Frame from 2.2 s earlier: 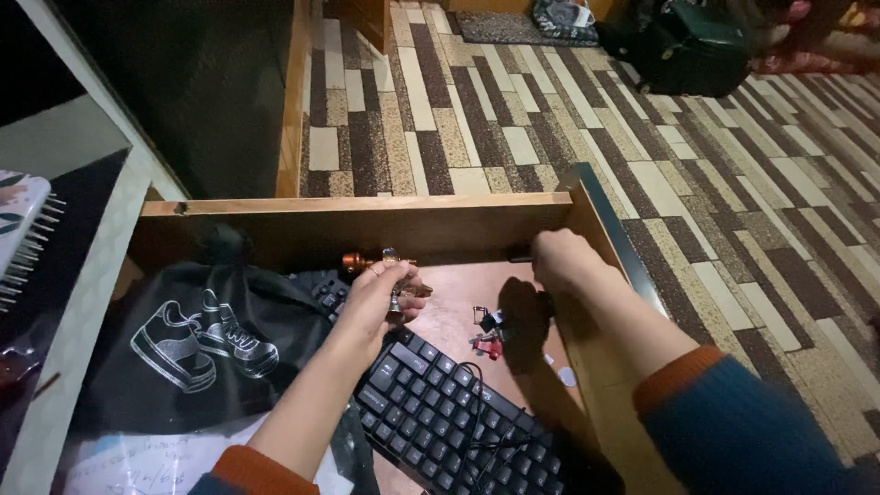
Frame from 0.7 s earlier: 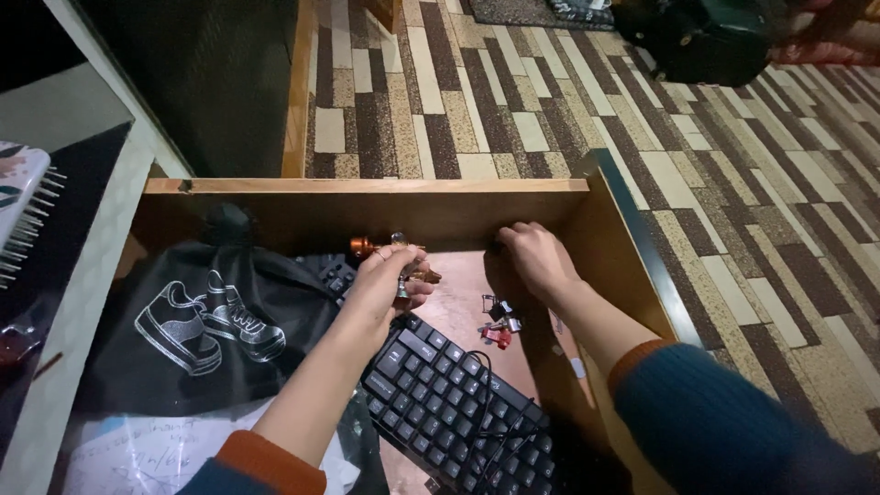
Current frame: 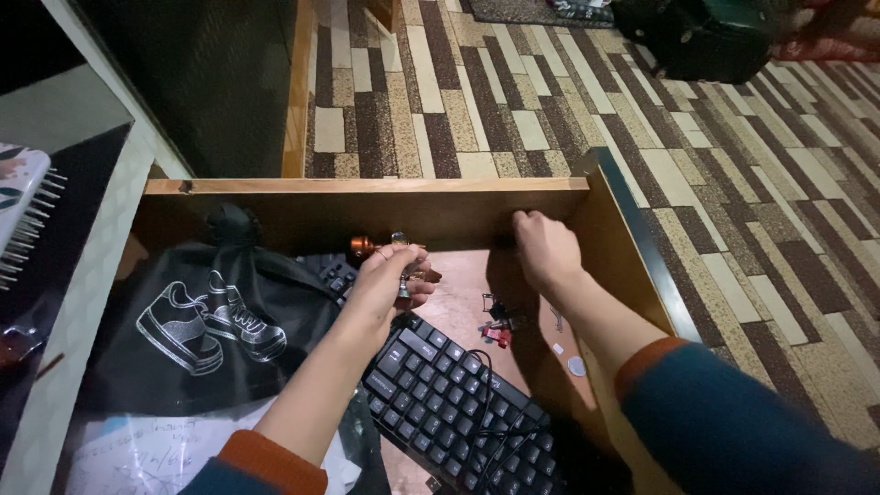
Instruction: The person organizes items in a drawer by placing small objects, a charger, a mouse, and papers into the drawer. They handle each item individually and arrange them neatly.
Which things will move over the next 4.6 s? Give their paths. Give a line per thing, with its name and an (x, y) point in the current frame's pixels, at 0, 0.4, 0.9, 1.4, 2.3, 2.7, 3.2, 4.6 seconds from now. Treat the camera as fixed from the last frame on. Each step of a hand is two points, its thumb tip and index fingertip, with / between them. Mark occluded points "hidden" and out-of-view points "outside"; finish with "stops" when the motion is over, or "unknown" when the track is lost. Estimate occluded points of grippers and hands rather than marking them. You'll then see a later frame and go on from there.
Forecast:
black binder clip with white label: (499, 311) (502, 309) (516, 281) (528, 257) (533, 250) hidden hidden hidden
small silver binder clip: (513, 325) (513, 325) (513, 325) (513, 325) (513, 325) (513, 325) (513, 325) (522, 253)
right hand: (529, 239)/(525, 235) (518, 307)/(509, 297) (539, 226)/(533, 220) (536, 248)/(547, 247) (554, 247)/(555, 248) (553, 248)/(552, 252) (523, 258)/(541, 247) (532, 246)/(532, 242)

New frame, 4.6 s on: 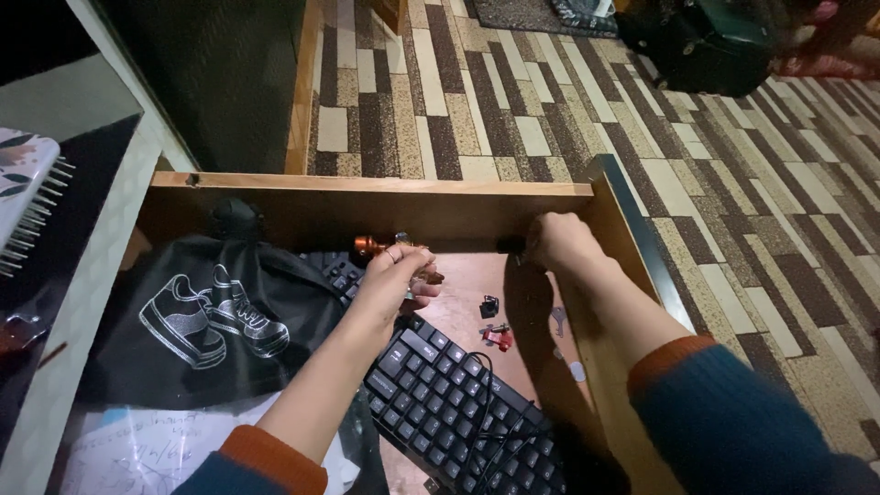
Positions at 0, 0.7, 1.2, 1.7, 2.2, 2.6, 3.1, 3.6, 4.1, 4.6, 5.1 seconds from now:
black binder clip: (490, 305) (490, 305) (490, 305) (490, 305) (486, 303) hidden hidden hidden hidden hidden (516, 256)
right hand: (533, 250)/(533, 246) (541, 239)/(548, 236) (547, 259)/(551, 263) (525, 283)/(519, 278) (479, 316)/(477, 293) (490, 290)/(489, 287) (493, 281)/(513, 283) (503, 280)/(506, 274) (527, 256)/(519, 258) (524, 255)/(523, 249) (530, 256)/(538, 241)

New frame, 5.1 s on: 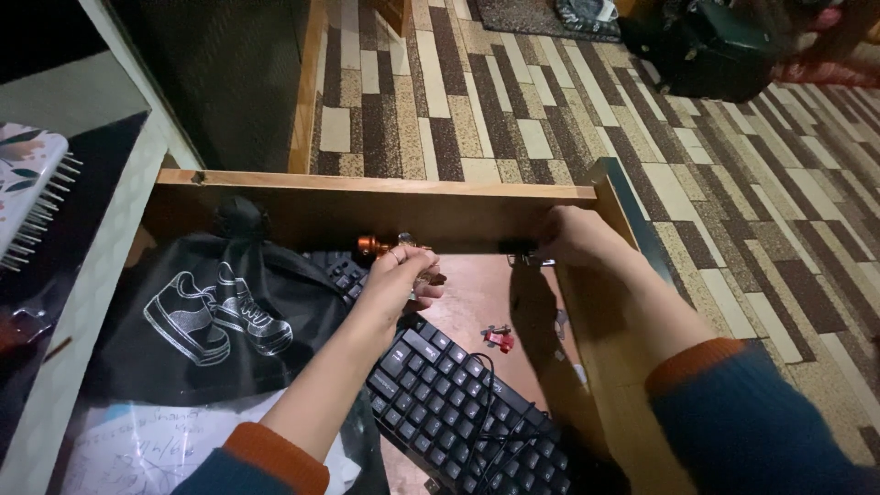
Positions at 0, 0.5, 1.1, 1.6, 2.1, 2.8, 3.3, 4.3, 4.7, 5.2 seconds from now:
silver and copper metal knob: (415, 289) (417, 286) (415, 287) (416, 287) (419, 287) (418, 287) (418, 289) (428, 275) stops
small dark binder clip: (492, 334) (492, 334) (492, 334) (492, 334) (492, 334) (492, 334) (492, 334) hidden hidden (527, 268)
right hand: (533, 259)/(540, 244) (540, 250)/(535, 234) (553, 251)/(555, 248) (554, 249)/(553, 252) (520, 271)/(513, 272) (544, 310)/(538, 297) (551, 279)/(550, 278) (499, 292)/(498, 296) (494, 326)/(509, 313) (516, 259)/(524, 260)

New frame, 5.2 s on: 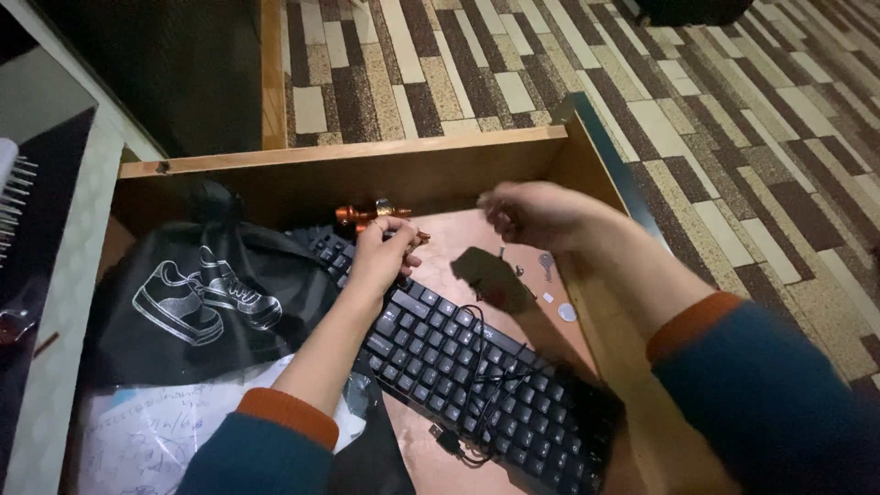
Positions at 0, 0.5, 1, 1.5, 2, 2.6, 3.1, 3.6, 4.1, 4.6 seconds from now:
small dark binder clip: (492, 213) hidden hidden hidden hidden (461, 201) (461, 201) (461, 201) (461, 201) (468, 204)
right hand: (486, 208)/(493, 208) (523, 277)/(540, 272) (506, 240)/(500, 256) (526, 223)/(519, 216) (528, 212)/(518, 207) (526, 217)/(522, 197) (496, 239)/(483, 230) (542, 235)/(543, 220) (527, 291)/(530, 275) (505, 233)/(488, 219)

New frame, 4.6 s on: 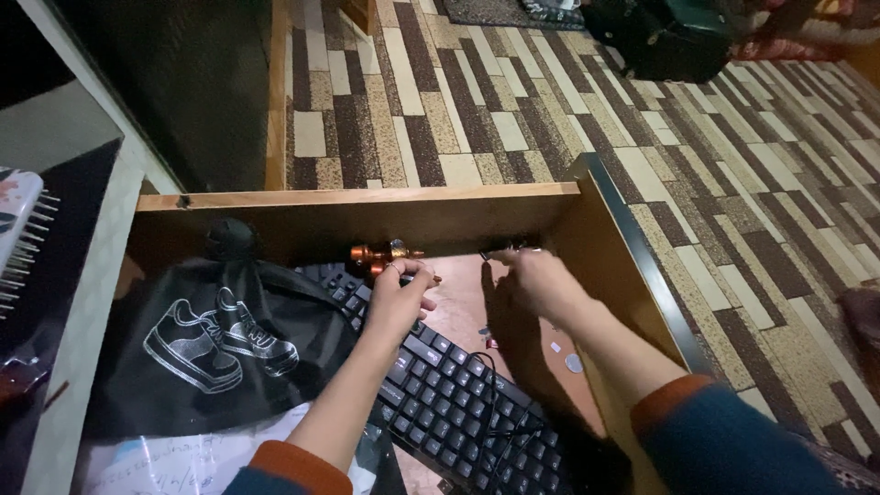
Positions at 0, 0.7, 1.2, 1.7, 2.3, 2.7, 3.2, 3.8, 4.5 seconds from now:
red binder clip: (492, 342) (492, 342) (492, 322) (491, 298) (503, 279) (511, 265) (520, 251) stops
small metal key: (553, 313) (553, 313) (553, 313) (553, 313) (553, 313) hidden hidden hidden (530, 273)
right hand: (512, 276)/(496, 261) (506, 286)/(493, 254) (519, 311)/(502, 299) (505, 304)/(498, 297) (501, 292)/(519, 293) (524, 270)/(529, 262) (530, 249)/(543, 231) (553, 303)/(554, 296) (552, 290)/(549, 289)

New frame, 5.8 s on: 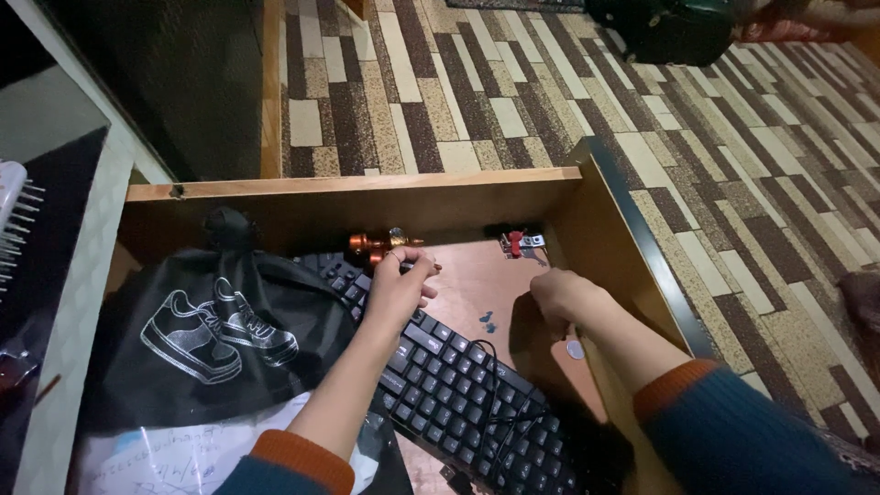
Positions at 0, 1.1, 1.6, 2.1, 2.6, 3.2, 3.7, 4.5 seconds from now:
left hand: (432, 263)/(430, 261) (433, 262)/(431, 261) (433, 262)/(431, 259) (433, 260)/(433, 259) (434, 261)/(433, 259) (435, 265)/(434, 260) (433, 262)/(434, 262) (399, 235)/(440, 255)
right hand: (565, 351)/(549, 320) (562, 309)/(553, 312) (556, 316)/(556, 329) (564, 330)/(563, 339) (559, 331)/(562, 338) (539, 336)/(533, 308) (517, 270)/(531, 276) (540, 231)/(537, 215)

